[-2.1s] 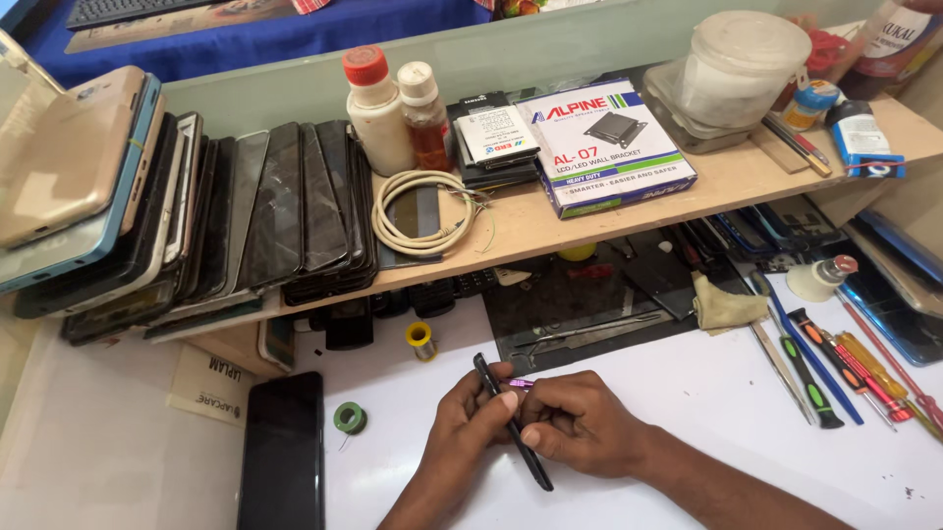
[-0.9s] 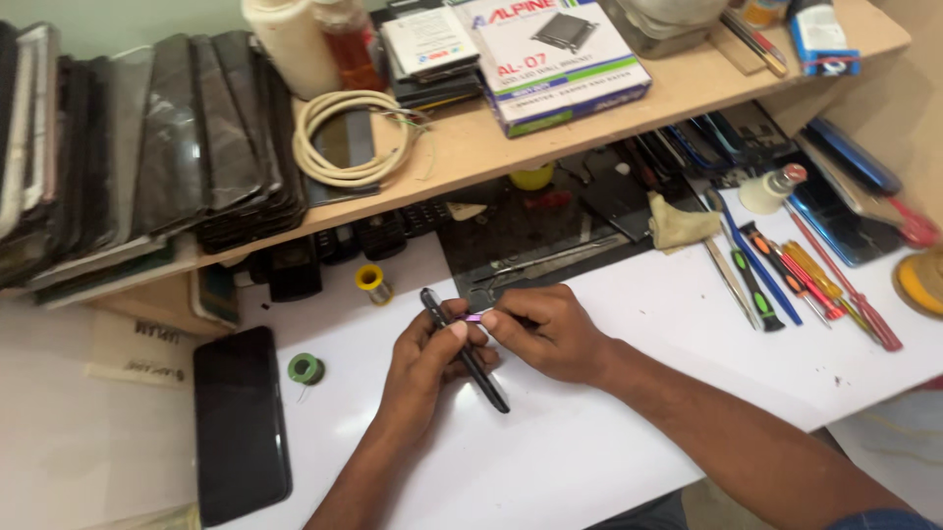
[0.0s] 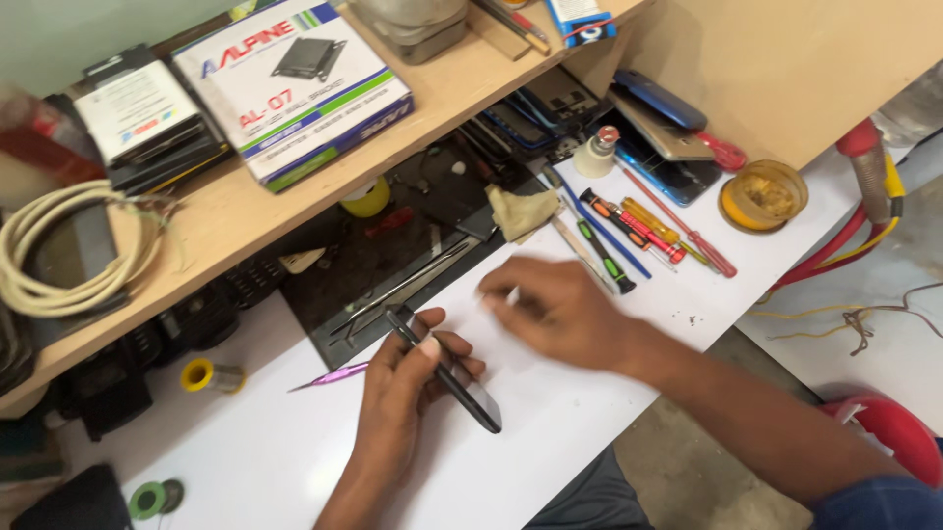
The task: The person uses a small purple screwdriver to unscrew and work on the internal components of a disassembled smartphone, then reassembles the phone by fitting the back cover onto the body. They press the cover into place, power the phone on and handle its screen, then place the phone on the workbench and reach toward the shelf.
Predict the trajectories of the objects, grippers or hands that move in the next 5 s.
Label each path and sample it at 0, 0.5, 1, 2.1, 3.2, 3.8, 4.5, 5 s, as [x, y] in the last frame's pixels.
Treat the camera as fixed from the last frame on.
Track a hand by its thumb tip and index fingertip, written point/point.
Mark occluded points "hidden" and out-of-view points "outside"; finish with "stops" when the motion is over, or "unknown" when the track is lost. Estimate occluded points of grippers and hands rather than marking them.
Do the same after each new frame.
black LG smartphone: [443, 371] [479, 359] [463, 362] [438, 379] [297, 407] [311, 410] [302, 412] [349, 437]
blue LG back cover: [659, 100] [667, 89] [659, 66] [627, 178] [495, 325] [444, 331] [380, 376] [427, 403]
left hand: [428, 345]/[437, 321] [473, 339]/[472, 312] [455, 341]/[458, 313] [444, 349]/[435, 333] [258, 410]/[292, 388] [247, 416]/[308, 401] [264, 415]/[303, 389] [306, 434]/[344, 402]
right hand: [492, 303]/[487, 291] [670, 105]/[697, 67] [690, 83]/[681, 71] [650, 214]/[648, 203] [465, 394]/[465, 317] [393, 423]/[386, 340] [328, 468]/[320, 387] [348, 369]/[342, 367]

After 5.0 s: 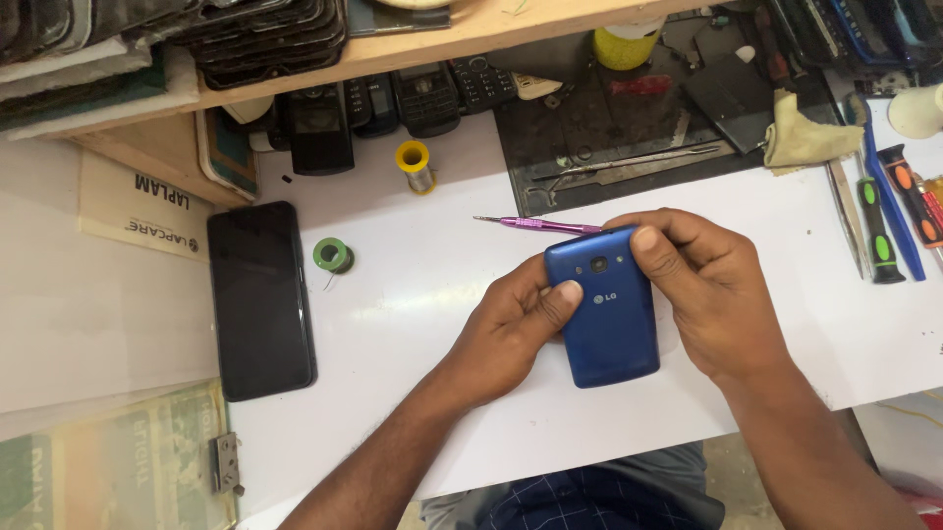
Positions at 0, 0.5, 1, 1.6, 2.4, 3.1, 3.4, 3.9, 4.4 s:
black LG smartphone: [601, 308] [585, 276] [590, 293] [580, 279] [621, 294] [595, 332] [629, 414] outside outside
blue LG back cover: [601, 308] [585, 276] [584, 300] [578, 285] [621, 294] hidden hidden hidden hidden
left hand: [571, 284]/[593, 270] [548, 256]/[569, 244] [540, 256]/[559, 239] [493, 227]/[526, 218] [568, 293]/[575, 283] [582, 332]/[589, 284] [612, 413]/[614, 350] outside outside
right hand: [644, 238]/[616, 233] [639, 275]/[611, 265] [620, 321]/[619, 301] [620, 343]/[624, 340] [726, 315]/[670, 317] [687, 380]/[703, 320] [712, 430]/[697, 407] outside outside

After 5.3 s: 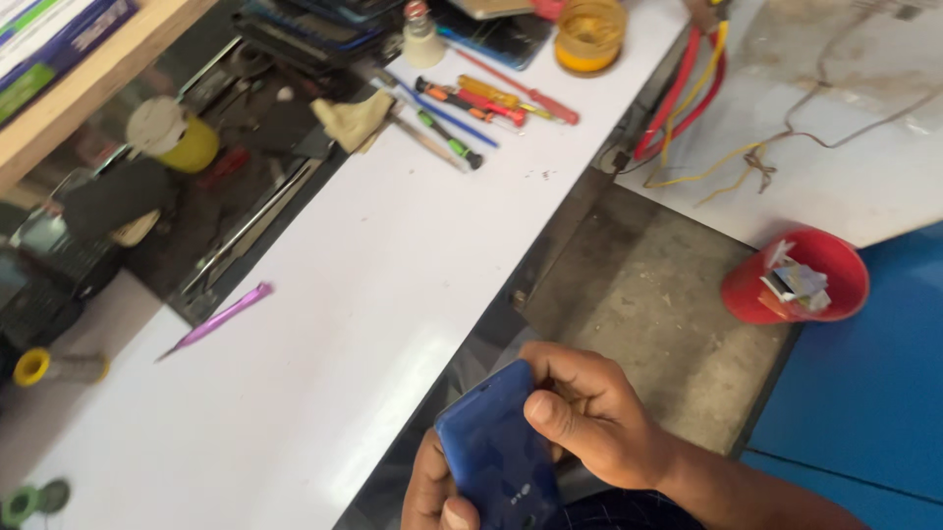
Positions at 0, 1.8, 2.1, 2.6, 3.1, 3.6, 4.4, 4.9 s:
black LG smartphone: [498, 453] hidden [543, 369] [590, 400] [643, 366] [651, 381] [679, 378] [812, 345]
blue LG back cover: [498, 453] hidden [543, 369] [590, 400] [643, 366] [651, 381] [679, 378] [812, 345]

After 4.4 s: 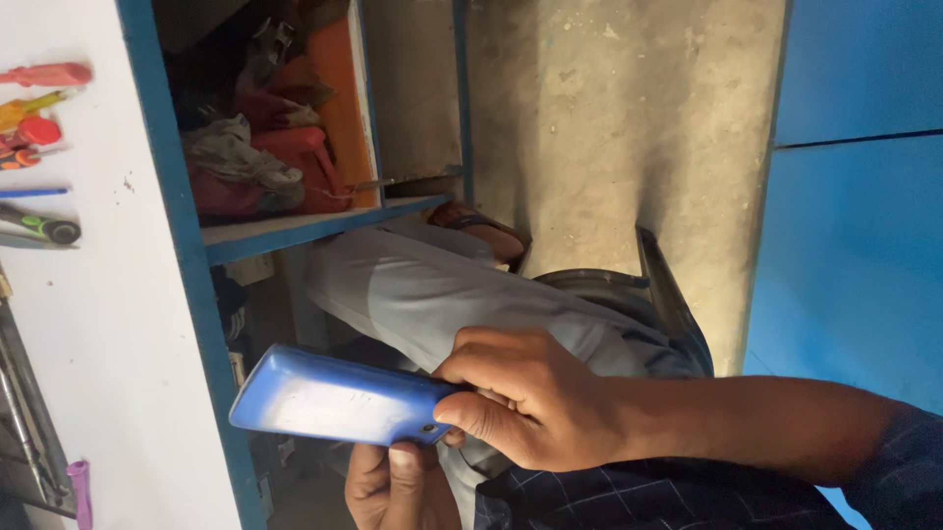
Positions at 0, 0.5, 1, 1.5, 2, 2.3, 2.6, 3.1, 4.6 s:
black LG smartphone: [348, 397] [568, 162] [664, 40] [586, 83] [397, 290] [339, 393] [292, 479] outside outside
blue LG back cover: [348, 397] [568, 162] [664, 40] [586, 83] [385, 311] [314, 435] [273, 527] outside outside
left hand: [398, 446]/[412, 397] [575, 247]/[580, 217] [639, 169]/[609, 117] [562, 195]/[560, 162] [445, 295]/[396, 246] [370, 401]/[344, 328] outside/[282, 402] outside/[137, 510] outside
right hand: [443, 415]/[443, 409] [622, 181]/[597, 201] [700, 88]/[673, 110] [618, 141]/[604, 152] [453, 345]/[439, 303] [393, 471]/[371, 348] outside/[336, 427] outside/[181, 526] outside

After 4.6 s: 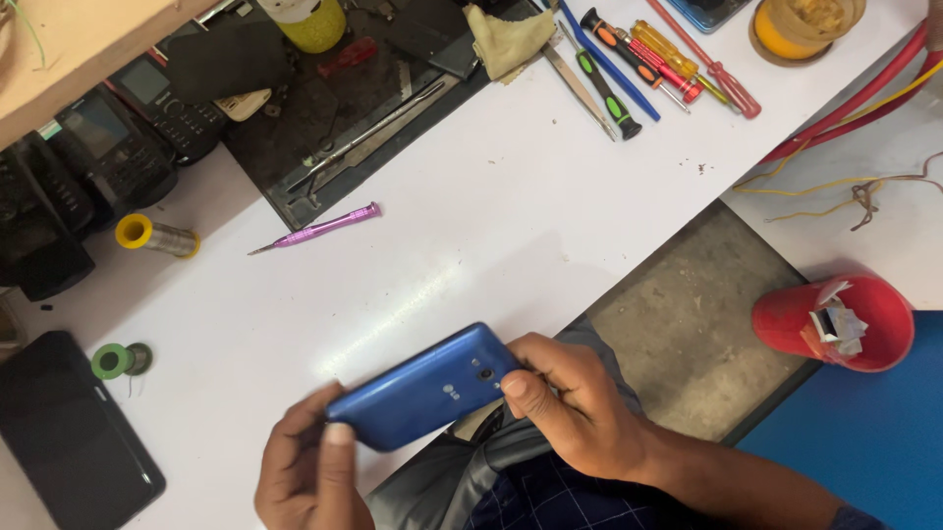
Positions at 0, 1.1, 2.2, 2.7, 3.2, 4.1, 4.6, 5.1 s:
black LG smartphone: [423, 389] [294, 393] [315, 376] [314, 372] [327, 361] [334, 349] stops
blue LG back cover: [423, 389] hidden [293, 377] [289, 375] [301, 359] [306, 342] stops
left hand: [348, 425]/[325, 393] [246, 433]/[333, 330] [268, 398]/[346, 322] [262, 391]/[347, 316] [277, 372]/[352, 310] [282, 357]/[358, 305] stops
right hand: [513, 380]/[501, 392] [537, 324]/[538, 286] [500, 256]/[505, 251] [504, 253]/[506, 246] [501, 249]/[503, 247] [507, 238]/[509, 237] stops

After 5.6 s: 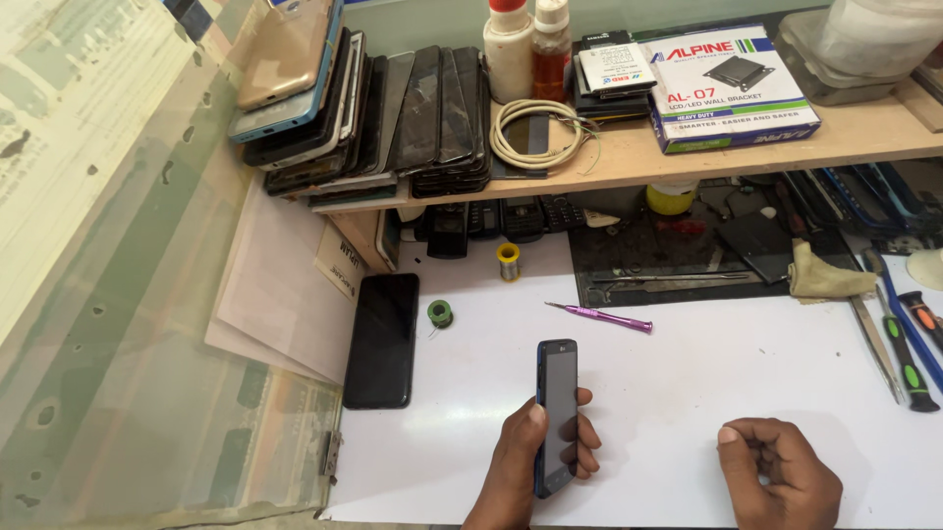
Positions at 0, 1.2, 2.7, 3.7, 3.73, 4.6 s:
black LG smartphone: [557, 417] [554, 418] [554, 418] [546, 418] [543, 418] [582, 398]
blue LG back cover: [539, 400] [538, 398] [537, 396] [527, 403] [524, 403] [582, 396]
left hand: [540, 396]/[583, 401] [536, 398]/[579, 399] [535, 398]/[578, 400] [526, 405]/[571, 396] [524, 405]/[567, 394] [584, 441]/[546, 337]

